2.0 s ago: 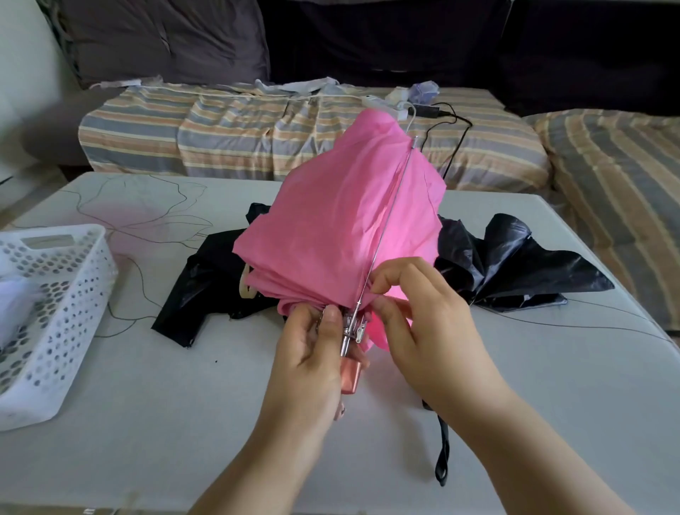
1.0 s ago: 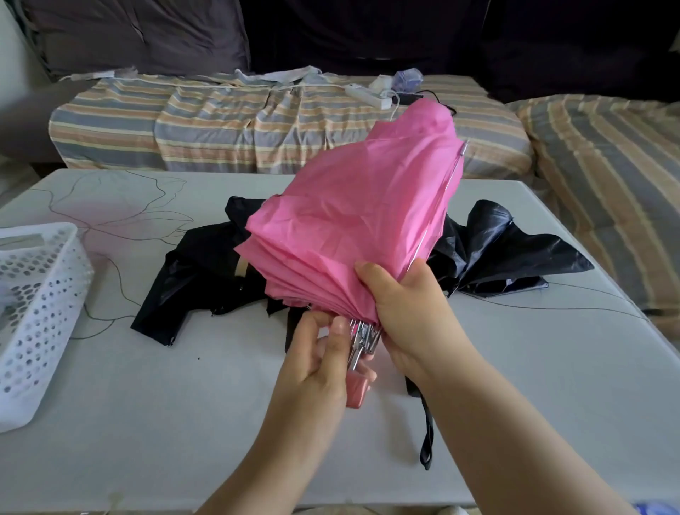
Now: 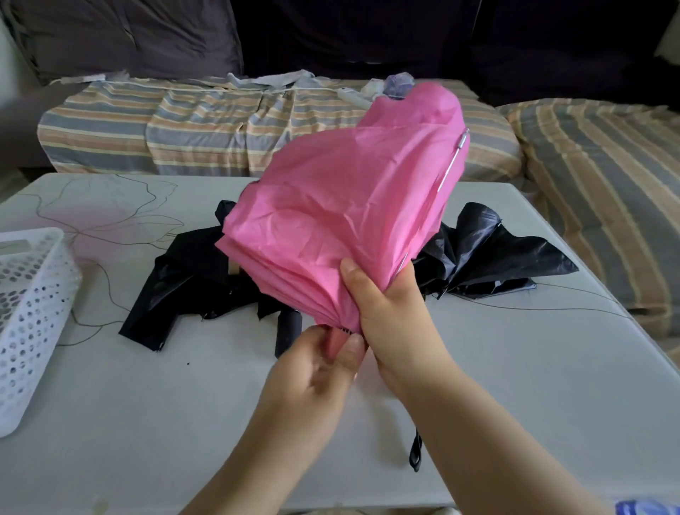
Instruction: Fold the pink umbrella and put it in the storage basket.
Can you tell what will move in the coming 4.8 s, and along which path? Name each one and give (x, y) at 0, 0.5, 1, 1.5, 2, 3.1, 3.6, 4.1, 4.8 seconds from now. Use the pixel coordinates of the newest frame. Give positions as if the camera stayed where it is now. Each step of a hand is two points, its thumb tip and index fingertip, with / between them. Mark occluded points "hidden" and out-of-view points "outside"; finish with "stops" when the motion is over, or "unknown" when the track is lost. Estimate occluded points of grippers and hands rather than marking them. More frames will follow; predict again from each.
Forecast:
pink folding umbrella: (361, 212) (361, 235) (311, 202) (312, 208) (281, 206) (298, 218) (307, 213) (319, 220) (362, 285)
left hand: (361, 346)/(356, 344) (343, 340)/(336, 272) (294, 278)/(298, 261) (283, 286)/(268, 253) (260, 274)/(236, 240) (271, 287)/(240, 253) (274, 284)/(273, 262) (307, 299)/(311, 312) (332, 345)/(328, 361)
right hand: (336, 258)/(362, 239) (324, 271)/(345, 269) (362, 280)/(381, 246) (407, 249)/(395, 272) (395, 268)/(382, 267) (398, 266)/(379, 261) (314, 257)/(276, 325) (280, 275)/(267, 210) (437, 199)/(449, 163)

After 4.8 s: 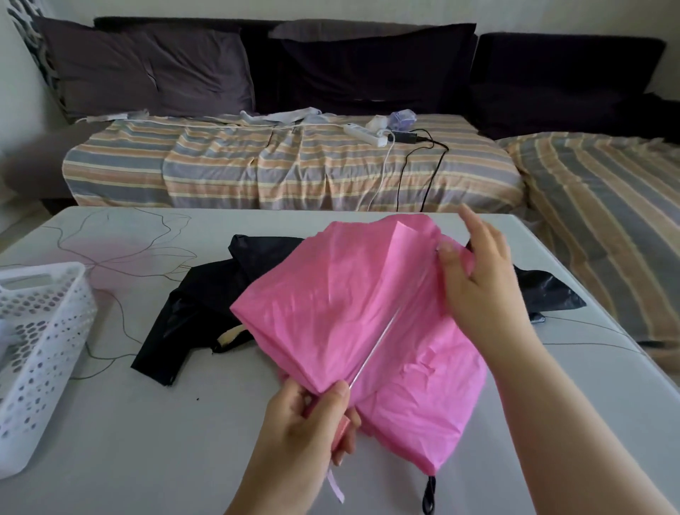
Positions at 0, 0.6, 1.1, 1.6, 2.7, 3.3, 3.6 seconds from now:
pink folding umbrella: (372, 324) (375, 316) (361, 320) (347, 313) (281, 286) (306, 284) (299, 281)
left hand: (343, 385)/(340, 402) (355, 386)/(337, 400) (357, 381)/(353, 368) (327, 358)/(335, 321) (258, 326)/(254, 299) (278, 329)/(276, 299) (273, 325)/(258, 289)
right hand: (443, 240)/(454, 206) (476, 246)/(473, 241) (329, 329)/(316, 317) (370, 292)/(354, 266) (443, 290)/(452, 242) (404, 333)/(397, 260) (433, 325)/(435, 233)

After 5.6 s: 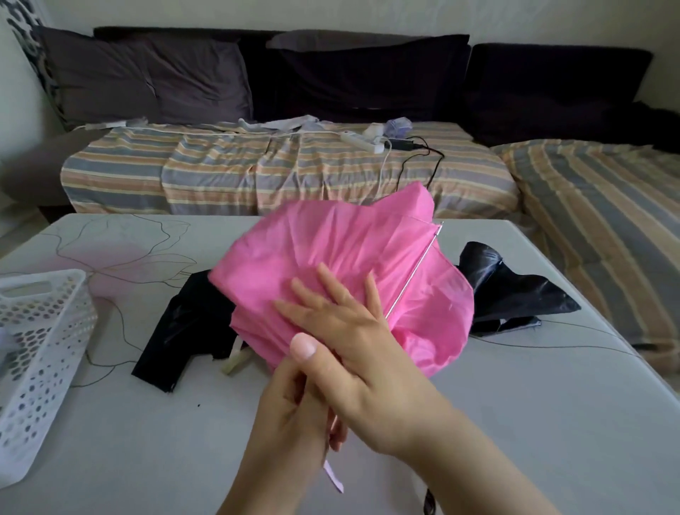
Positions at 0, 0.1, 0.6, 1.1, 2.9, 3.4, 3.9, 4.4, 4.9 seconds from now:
pink folding umbrella: (356, 287) (359, 293) (309, 277) (297, 278) (304, 285) (320, 283) (343, 300) (342, 316) (336, 349)
right hand: (290, 338)/(265, 294) (305, 324)/(274, 339) (358, 343)/(370, 310) (407, 322)/(409, 284) (371, 294)/(342, 305) (344, 305)/(316, 353) (305, 321)/(275, 305) (313, 332)/(292, 304) (286, 304)/(297, 287)

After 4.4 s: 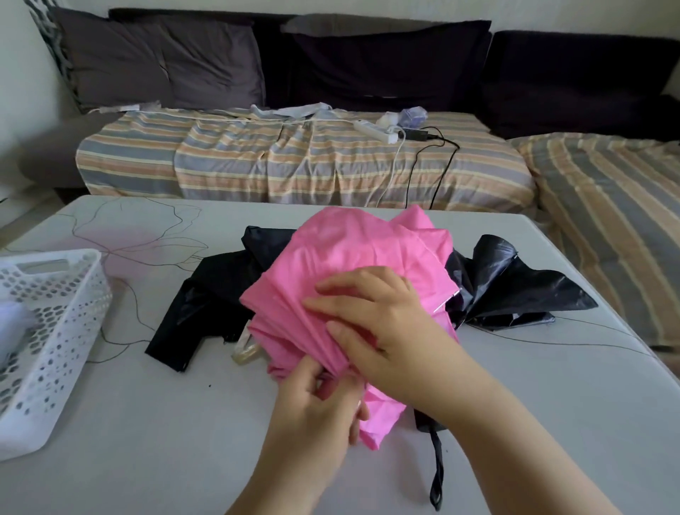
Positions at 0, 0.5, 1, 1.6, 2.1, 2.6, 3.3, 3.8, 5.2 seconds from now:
pink folding umbrella: (356, 303) (348, 335) (328, 331) (327, 292) (400, 287) (399, 286) (414, 323) (408, 331) (419, 340)
left hand: (360, 367)/(355, 385) (352, 378)/(346, 399) (332, 368)/(327, 389) (309, 347)/(313, 369) (303, 372)/(274, 356) (401, 376)/(385, 322) (411, 457)/(378, 350) (386, 415)/(376, 353) (381, 425)/(366, 350)
right hand: (327, 316)/(306, 288) (300, 288)/(311, 272) (271, 256)/(258, 265) (328, 314)/(347, 338) (390, 308)/(394, 312) (371, 311)/(385, 313) (474, 249)/(474, 234) (458, 255)/(467, 250) (494, 243)/(492, 226)

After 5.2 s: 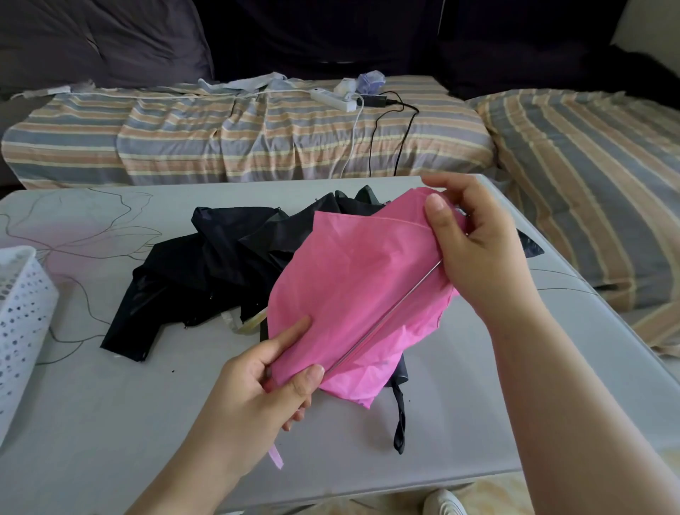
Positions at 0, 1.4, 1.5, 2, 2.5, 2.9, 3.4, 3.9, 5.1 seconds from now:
pink folding umbrella: (361, 297) (359, 300) (356, 302) (351, 294) (335, 256) (347, 254) (348, 253) (296, 237) (305, 244)
left hand: (325, 380)/(314, 314) (322, 384)/(311, 318) (324, 373)/(310, 317) (282, 340)/(282, 288) (289, 318)/(271, 266) (337, 375)/(309, 323) (331, 331)/(327, 300) (250, 281)/(266, 271) (275, 304)/(305, 319)
right hand: (429, 195)/(424, 178) (429, 194)/(439, 236) (426, 194)/(427, 221) (450, 180)/(454, 191) (304, 289)/(324, 317) (334, 289)/(357, 303) (312, 265)/(337, 302) (358, 274)/(361, 291) (270, 320)/(246, 254)

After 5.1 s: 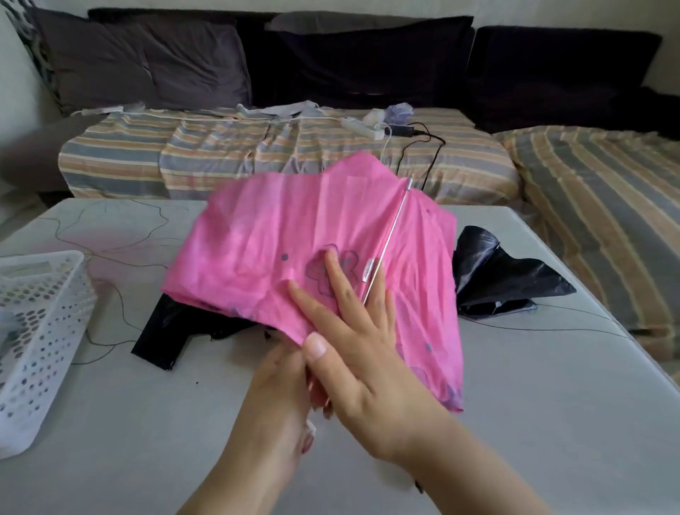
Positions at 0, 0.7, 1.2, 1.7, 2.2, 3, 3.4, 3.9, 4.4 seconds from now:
pink folding umbrella: (345, 271) (345, 279) (375, 281) (368, 290) (396, 310) (396, 307) (384, 307) (378, 308) (360, 303)
left hand: (311, 327)/(338, 344) (318, 316)/(343, 371) (359, 355)/(342, 319) (349, 341)/(358, 362) (368, 362)/(397, 389) (386, 356)/(392, 376) (354, 362)/(368, 380) (357, 354)/(361, 385) (324, 354)/(346, 375)
right hand: (315, 343)/(288, 276) (350, 293)/(381, 279) (363, 302)/(367, 298) (355, 300)/(363, 299) (414, 280)/(419, 277) (465, 261)/(471, 237) (485, 248)/(485, 251) (493, 274)/(483, 261) (478, 271)/(468, 257)

